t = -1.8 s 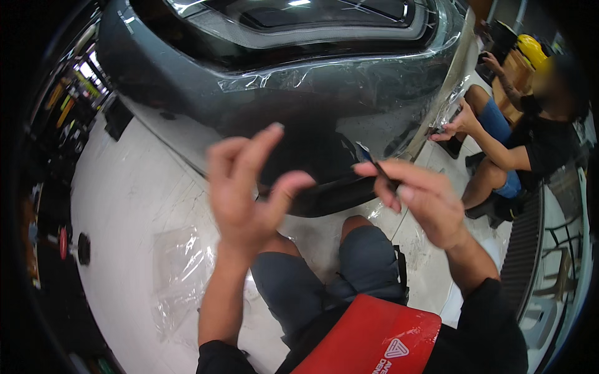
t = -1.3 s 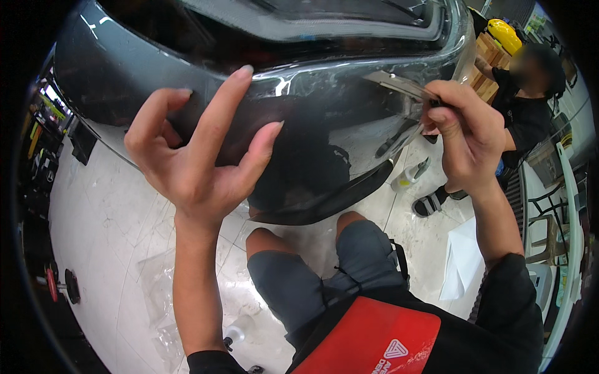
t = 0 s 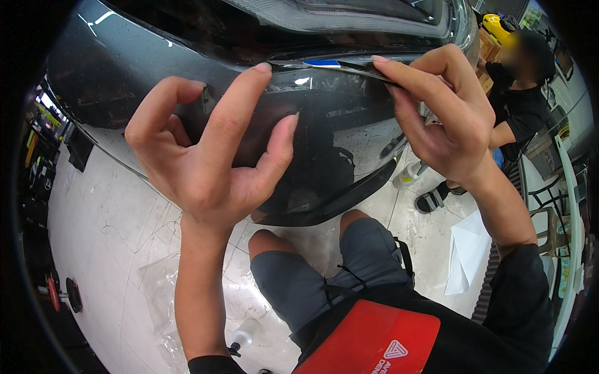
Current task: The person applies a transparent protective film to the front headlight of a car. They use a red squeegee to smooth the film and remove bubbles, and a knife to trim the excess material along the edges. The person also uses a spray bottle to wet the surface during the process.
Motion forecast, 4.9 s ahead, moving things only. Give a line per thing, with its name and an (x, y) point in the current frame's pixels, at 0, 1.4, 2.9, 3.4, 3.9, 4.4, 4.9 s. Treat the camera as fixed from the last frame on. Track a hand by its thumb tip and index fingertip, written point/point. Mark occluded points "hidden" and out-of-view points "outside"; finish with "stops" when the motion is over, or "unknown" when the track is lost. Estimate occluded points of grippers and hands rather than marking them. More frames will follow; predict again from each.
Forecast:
slim metal knife with blue label: (344, 67) (373, 60) (425, 58) (428, 59) (436, 57) (459, 49) (470, 60)
left hand: (276, 119)/(259, 77) (243, 124)/(233, 88) (210, 147)/(182, 114) (200, 157)/(173, 123) (196, 154)/(170, 125) (198, 151)/(177, 119) (209, 143)/(195, 106)
right hand: (405, 86)/(381, 59) (428, 71)/(409, 48) (461, 72)/(451, 48) (464, 71)/(453, 51) (471, 72)/(461, 50) (488, 64)/(481, 45) (501, 79)/(494, 62)

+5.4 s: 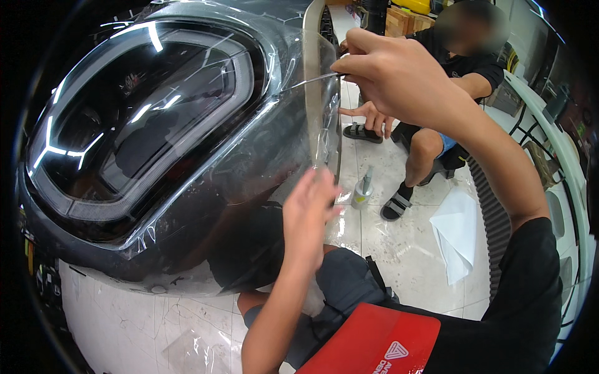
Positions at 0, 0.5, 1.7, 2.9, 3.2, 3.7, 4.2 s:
slim metal knife with blue label: (318, 79) (321, 75) (395, 90) (425, 151) (420, 107) (333, 48) (337, 56)
strip of excess clear film: (281, 159) (309, 154) (285, 146) (304, 146) (300, 149) (285, 151) (275, 206)
left hand: (323, 177)/(324, 171) (339, 145)/(349, 133) (337, 152)/(348, 141) (328, 149)/(339, 139) (331, 148)/(339, 138) (318, 152)/(330, 151) (275, 239)/(293, 238)
right hand: (366, 88)/(350, 70) (363, 73)/(348, 65) (437, 101)/(434, 94) (451, 158)/(455, 159) (411, 140)/(410, 101) (321, 67)/(321, 74) (326, 88)/(330, 81)

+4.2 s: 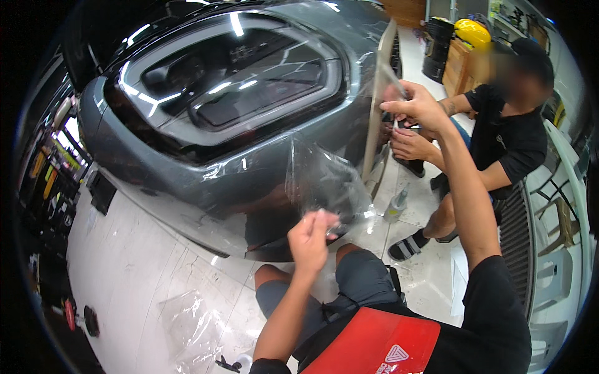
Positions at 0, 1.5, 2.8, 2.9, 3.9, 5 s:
slim metal knife with blue label: (395, 81) (272, 145) (321, 276) (321, 279) outside hidden
red squeegee: (374, 344) (374, 344) (374, 344) (374, 344) outside (300, 311)
strip of excess clear film: (323, 187) (262, 244) hidden hidden hidden hidden
left hand: (317, 213)/(330, 218) (217, 177)/(204, 190) (202, 287)/(188, 279) (222, 290)/(209, 278) outside (213, 363)/(208, 367)
right hand: (382, 104)/(386, 99) (257, 152)/(276, 125) (333, 288)/(321, 284) (332, 291)/(320, 286) outside (316, 295)/(299, 286)

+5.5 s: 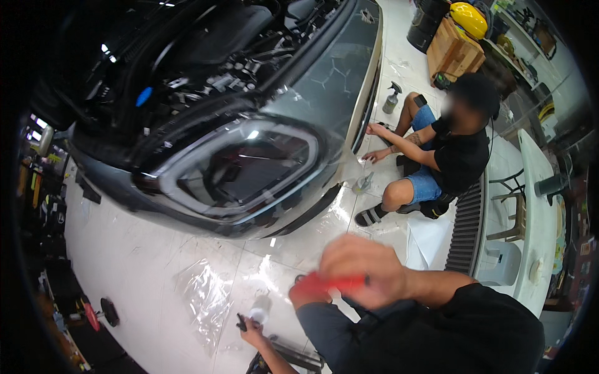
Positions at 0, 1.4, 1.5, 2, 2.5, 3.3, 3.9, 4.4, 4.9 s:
red squeegee: (329, 284) (421, 372) (421, 372) (421, 372) (421, 372) (421, 372) (421, 372) (288, 220) (302, 156)
translucent spray bottle with black trigger: (257, 311) (404, 238) (419, 245) (413, 160) (417, 177) (401, 274) (378, 278) stops
clear protective film sheet: (243, 173) (243, 173) (243, 173) (253, 179) (250, 185) (268, 167) (264, 158) (266, 156) (269, 156)
left hand: (247, 317)/(248, 316) (431, 241)/(399, 232) (418, 226)/(376, 211) (334, 180)/(333, 192) (333, 186)/(316, 182) (368, 171)/(363, 166) (340, 143)/(344, 141) (347, 143)/(347, 139) (351, 151)/(350, 147)
right hand: (343, 276)/(335, 264) (404, 277)/(410, 199) (405, 249)/(401, 188) (386, 152)/(369, 134) (362, 157)/(348, 143) (407, 272)/(410, 274) (379, 283)/(388, 283) (334, 230)/(352, 214) (296, 169)/(319, 154)

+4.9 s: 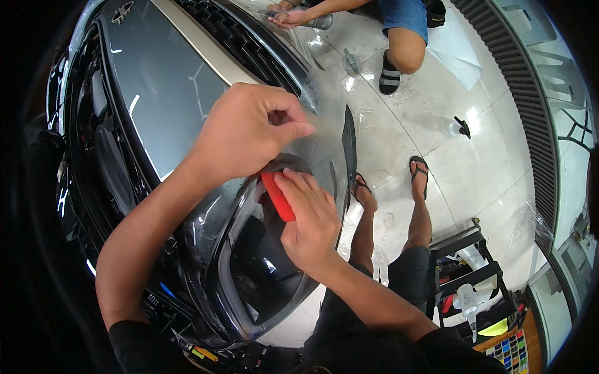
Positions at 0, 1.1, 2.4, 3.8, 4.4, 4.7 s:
red squeegee: (278, 194) (285, 217) (284, 218) (436, 223) (422, 253) (409, 370)
clear protective film sheet: (262, 229) (261, 231) (258, 252) (245, 266) (267, 267) (267, 267)
left hand: (302, 128)/(295, 126) (286, 111)/(277, 107) (214, 174)/(197, 172) (159, 301)/(166, 303) (441, 331)/(409, 307) (399, 351)/(365, 345)
right hand: (291, 209)/(284, 177) (300, 223)/(288, 197) (296, 224)/(278, 196) (435, 220)/(430, 215) (422, 242)/(409, 229) (416, 357)/(398, 345)

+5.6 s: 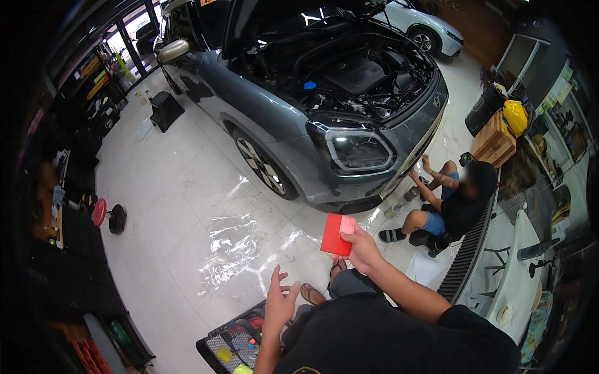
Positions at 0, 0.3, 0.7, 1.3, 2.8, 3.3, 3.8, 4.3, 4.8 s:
slim metal knife with blue label: hidden hidden (252, 349) (252, 349) (334, 192) (395, 183) (381, 167) (376, 153) (372, 153)
red squeegee: (338, 235) (293, 279) (255, 317) (244, 361) hidden hidden hidden hidden hidden
left hand: (300, 285)/(278, 268) (302, 282)/(273, 266) (260, 308)/(235, 307) (247, 355)/(234, 365) (392, 185)/(387, 174) (381, 137)/(385, 130) (382, 131)/(387, 123) stops
right hand: (343, 234)/(339, 224) (304, 283)/(296, 267) (297, 307)/(286, 296) (326, 280)/(322, 275) (405, 203)/(403, 187) (409, 164)/(408, 159) (400, 158)/(399, 149) (396, 153)/(394, 145) (395, 152)/(393, 144)

